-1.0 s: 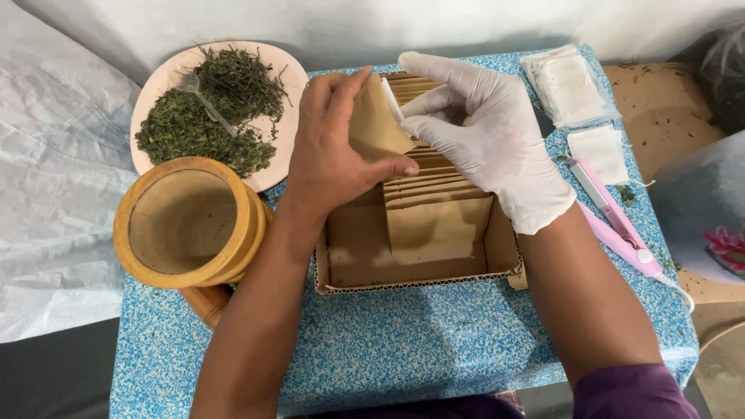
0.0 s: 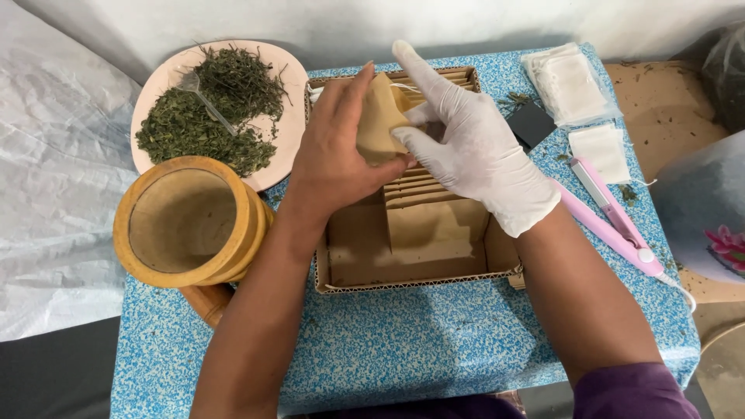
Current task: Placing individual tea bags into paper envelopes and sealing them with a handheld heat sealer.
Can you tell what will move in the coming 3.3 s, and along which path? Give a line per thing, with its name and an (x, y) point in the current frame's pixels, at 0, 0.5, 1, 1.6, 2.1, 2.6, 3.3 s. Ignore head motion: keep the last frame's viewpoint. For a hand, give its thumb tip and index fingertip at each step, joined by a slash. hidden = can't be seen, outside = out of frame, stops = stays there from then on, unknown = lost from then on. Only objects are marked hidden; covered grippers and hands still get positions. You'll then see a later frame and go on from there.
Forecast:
brown paper envelope: (380, 119) (380, 118) (383, 121) (381, 120) (377, 116) (407, 127) (409, 142)
left hand: (413, 158)/(372, 66) (413, 158)/(374, 67) (406, 160)/(375, 69) (409, 157)/(371, 67) (408, 152)/(358, 60) (421, 173)/(397, 78) (431, 172)/(413, 90)
right hand: (406, 136)/(400, 46) (407, 137)/(398, 42) (415, 100)/(418, 35) (404, 117)/(411, 36) (405, 115)/(418, 30) (452, 118)/(466, 52) (444, 166)/(433, 139)

